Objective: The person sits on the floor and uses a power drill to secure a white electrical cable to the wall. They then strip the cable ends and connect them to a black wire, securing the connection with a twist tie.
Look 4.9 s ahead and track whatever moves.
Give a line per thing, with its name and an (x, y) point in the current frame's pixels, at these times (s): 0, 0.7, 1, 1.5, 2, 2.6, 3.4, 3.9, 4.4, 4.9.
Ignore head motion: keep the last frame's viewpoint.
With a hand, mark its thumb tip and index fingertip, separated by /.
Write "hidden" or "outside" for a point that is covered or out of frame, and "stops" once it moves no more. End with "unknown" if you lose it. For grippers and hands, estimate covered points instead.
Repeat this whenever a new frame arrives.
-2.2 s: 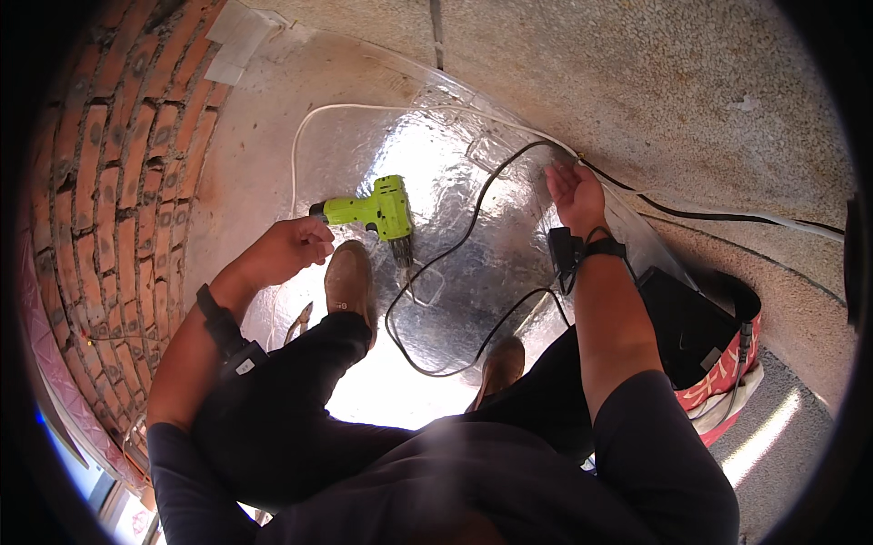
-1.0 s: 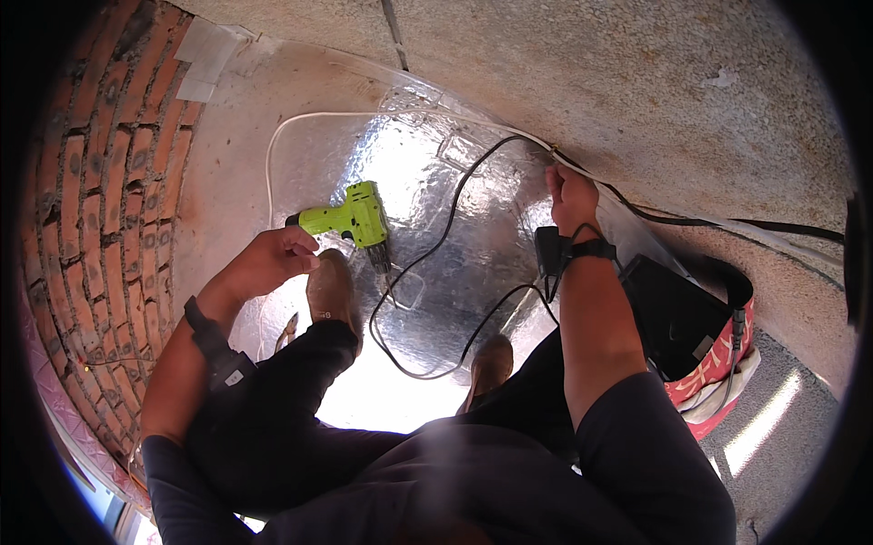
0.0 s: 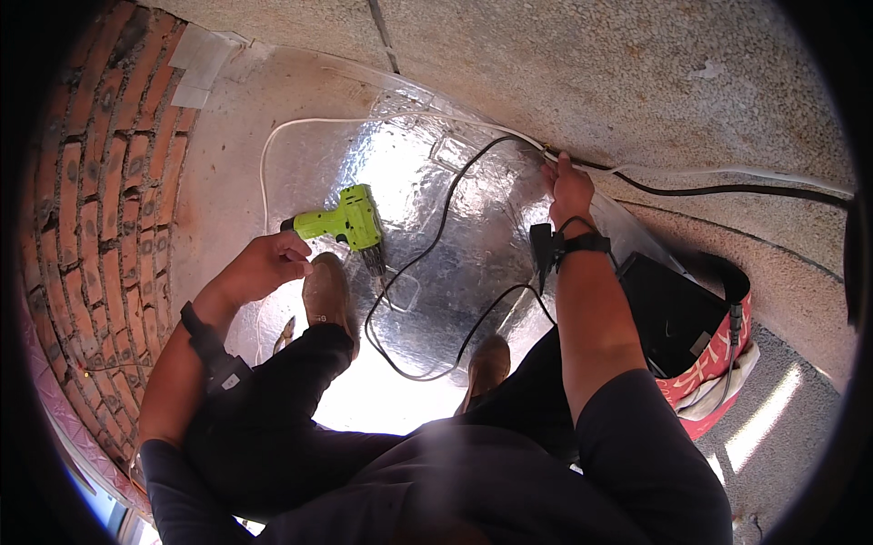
black cable: (446, 208) (446, 208) (446, 208) (446, 208) (446, 208) (446, 208) (446, 208) (446, 208) (473, 163) (474, 162)
right hand: (563, 154)/(554, 159) (532, 162)/(531, 158) (534, 158)/(532, 155) (532, 153)/(531, 150) (528, 160)/(527, 156) (520, 164)/(521, 160) (518, 166)/(515, 165) (549, 163)/(550, 160) (541, 166)/(550, 158) (540, 163)/(545, 155)

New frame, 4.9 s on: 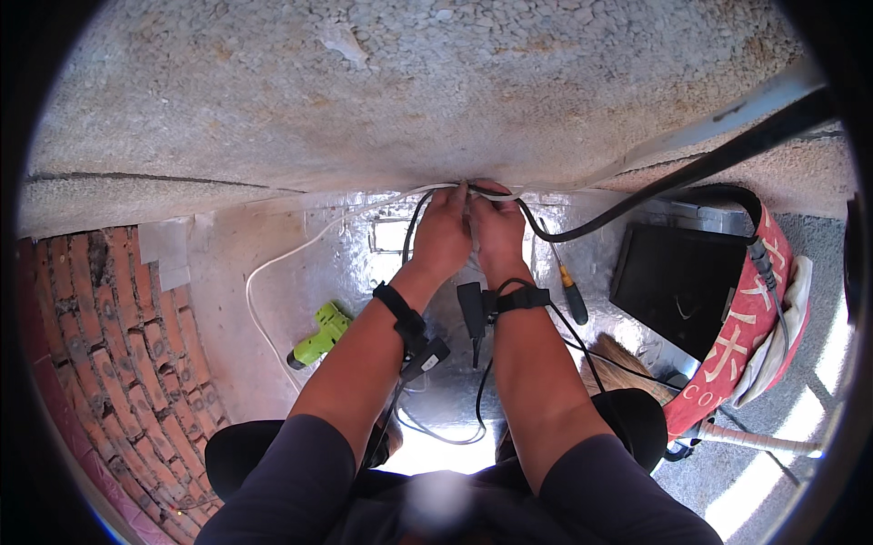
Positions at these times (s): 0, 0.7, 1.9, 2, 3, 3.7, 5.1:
black cable: (408, 236) (415, 279) stops
thin wire twist tie: hidden hidden (454, 235) (454, 235) (480, 249) (498, 260) (401, 272)
left hand: (464, 217)/(462, 183) (453, 223)/(455, 192) (254, 305)/(257, 292) (255, 304)/(258, 292) (275, 293)/(279, 279) (274, 291)/(279, 275) (313, 302)/(325, 289)
right hand: (475, 197)/(476, 186) (470, 198)/(484, 190) (482, 184)/(474, 186) (480, 185)/(472, 188) (507, 282)/(517, 273) (549, 292)/(554, 288) (430, 289)/(428, 285)

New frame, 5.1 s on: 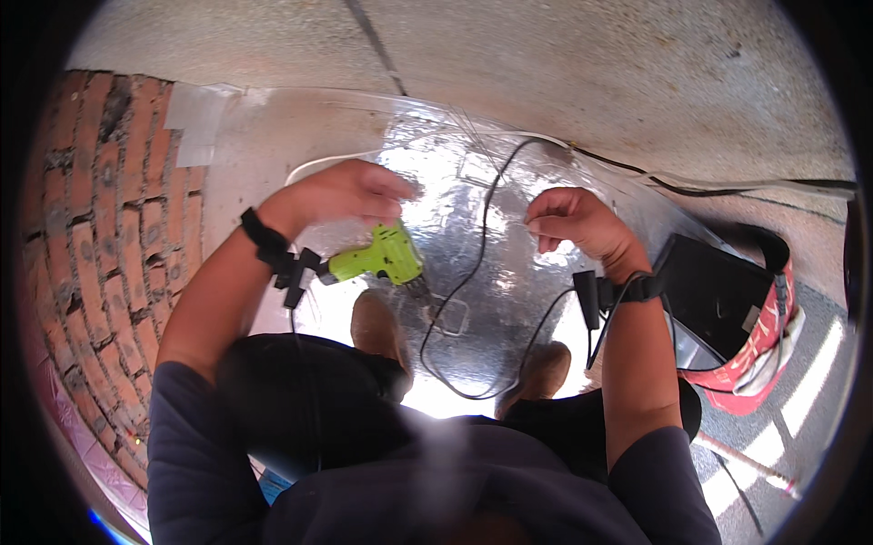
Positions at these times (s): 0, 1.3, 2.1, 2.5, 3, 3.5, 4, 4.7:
green cordless drill: (383, 258) (380, 257) (558, 233) (563, 226) (569, 218) stops
black cable: (486, 211) (486, 211) (486, 211) (486, 211) (484, 244) (382, 206) (319, 230) (276, 203)
thin wire twist tie: (498, 204) (298, 265) (254, 242) (254, 249) (249, 266) (292, 334) hidden hidden
left hand: (399, 208)/(408, 199) (283, 235)/(290, 245) (278, 269)/(284, 279) (278, 278)/(285, 286) (274, 297)/(281, 305) (264, 328)/(272, 333) (299, 296)/(306, 293) (276, 221)/(278, 221)
right hand: (537, 228)/(531, 224) (397, 285)/(421, 257) (594, 249)/(594, 215) (594, 234)/(595, 203) (469, 271)/(468, 270) (389, 208)/(397, 198) (351, 236)/(341, 214) (443, 241)/(448, 240)

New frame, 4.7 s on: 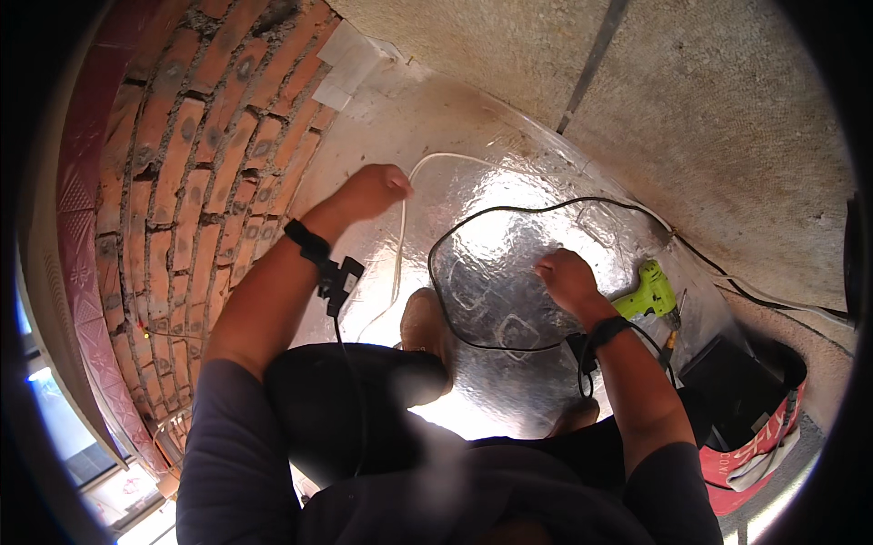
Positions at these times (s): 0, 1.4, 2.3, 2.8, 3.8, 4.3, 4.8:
black cable: (491, 208) (491, 208) (472, 136) (438, 121) (428, 68) (441, 75) (432, 74)
white electrical cable: (431, 155) (431, 155) (471, 177) (441, 159) (421, 105) stops
left hand: (405, 193)/(405, 193) (407, 199)/(396, 180) (444, 188)/(442, 177) (407, 159)/(412, 161) (384, 99)/(379, 104) (381, 99)/(377, 102) (376, 105)/(371, 108)
right hand: (542, 272)/(544, 273) (574, 261)/(573, 260) (526, 239)/(533, 237) (549, 167)/(537, 169) (590, 217)/(589, 214) (625, 253)/(627, 254) (615, 259)/(617, 259)

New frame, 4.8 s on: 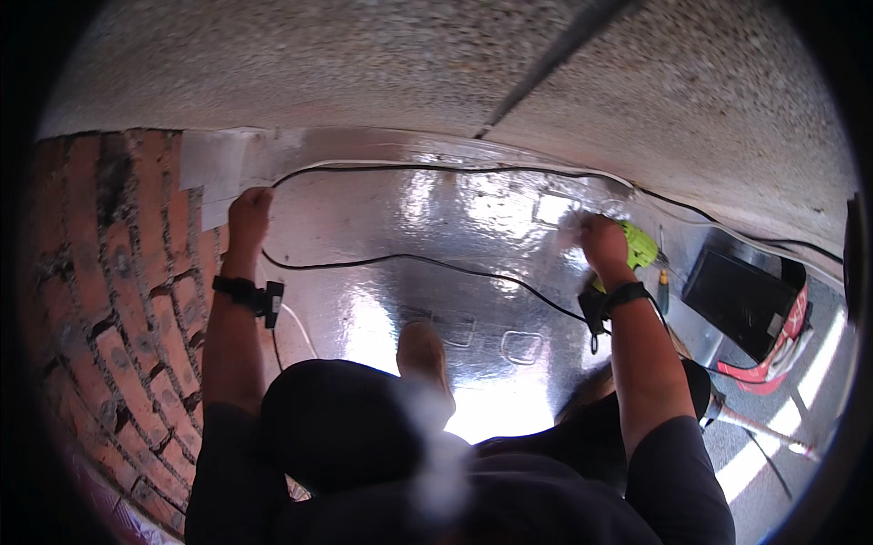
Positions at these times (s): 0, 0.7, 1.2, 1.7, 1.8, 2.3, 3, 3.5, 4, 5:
black cable: (311, 169) (315, 184) (320, 179) (323, 194) (327, 192) (323, 200) (304, 250) (312, 284) (315, 253) (306, 152)
white electrical cable: (314, 165) (317, 175) (319, 171) (322, 184) (326, 183) (324, 190) (304, 236) (322, 256) (317, 245) (308, 148)
thin wire twist tie: hidden hidden hidden hidden hidden hidden (356, 263) (304, 248) (297, 244) hidden
left hand: (270, 191)/(267, 193) (276, 215)/(274, 216) (273, 214)/(276, 217) (281, 226)/(284, 230) (283, 225)/(285, 228) (286, 233)/(287, 236) (284, 279)/(290, 278) (314, 307)/(323, 305) (310, 263)/(313, 255) (288, 155)/(289, 153)
right hand: (582, 229)/(583, 226) (584, 230)/(588, 227) (589, 237)/(583, 234) (566, 213)/(559, 210) (567, 211)/(560, 208) (487, 254)/(485, 251) (378, 277)/(371, 272) (327, 261)/(314, 260) (316, 255)/(316, 271) (527, 240)/(516, 244)

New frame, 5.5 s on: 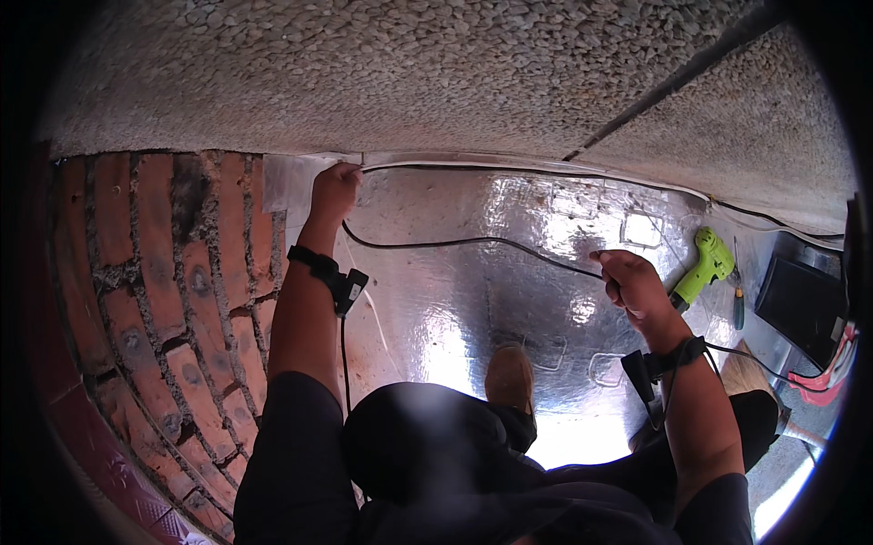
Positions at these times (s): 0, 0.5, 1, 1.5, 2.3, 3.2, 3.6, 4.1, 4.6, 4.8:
black cable: (382, 168) (362, 194) (399, 255) (420, 261) (421, 293) (417, 282) (420, 283) (435, 218) (374, 182) (375, 173)
white electrical cable: (382, 165) (363, 188) (394, 259) (416, 264) (418, 281) (420, 273) (418, 274) (429, 224) (384, 178) (388, 167)
thin wire twist tie: hidden hidden (392, 272) hidden hidden hidden hidden (402, 232) hidden hidden
left hand: (360, 172)/(359, 172) (335, 210)/(335, 205) (373, 277)/(373, 264) (406, 282)/(407, 272) (398, 265)/(401, 251) (418, 289)/(420, 292) (416, 289)/(418, 293) (399, 252)/(397, 249) (356, 194)/(356, 197) (354, 183)/(354, 185)
right hand: (606, 259)/(594, 262) (486, 266)/(477, 267) (394, 267)/(385, 275) (427, 246)/(409, 261) (423, 264)/(431, 289) (435, 252)/(418, 267) (425, 258)/(426, 281) (415, 244)/(419, 259) (535, 245)/(525, 249) (564, 238)/(549, 243)

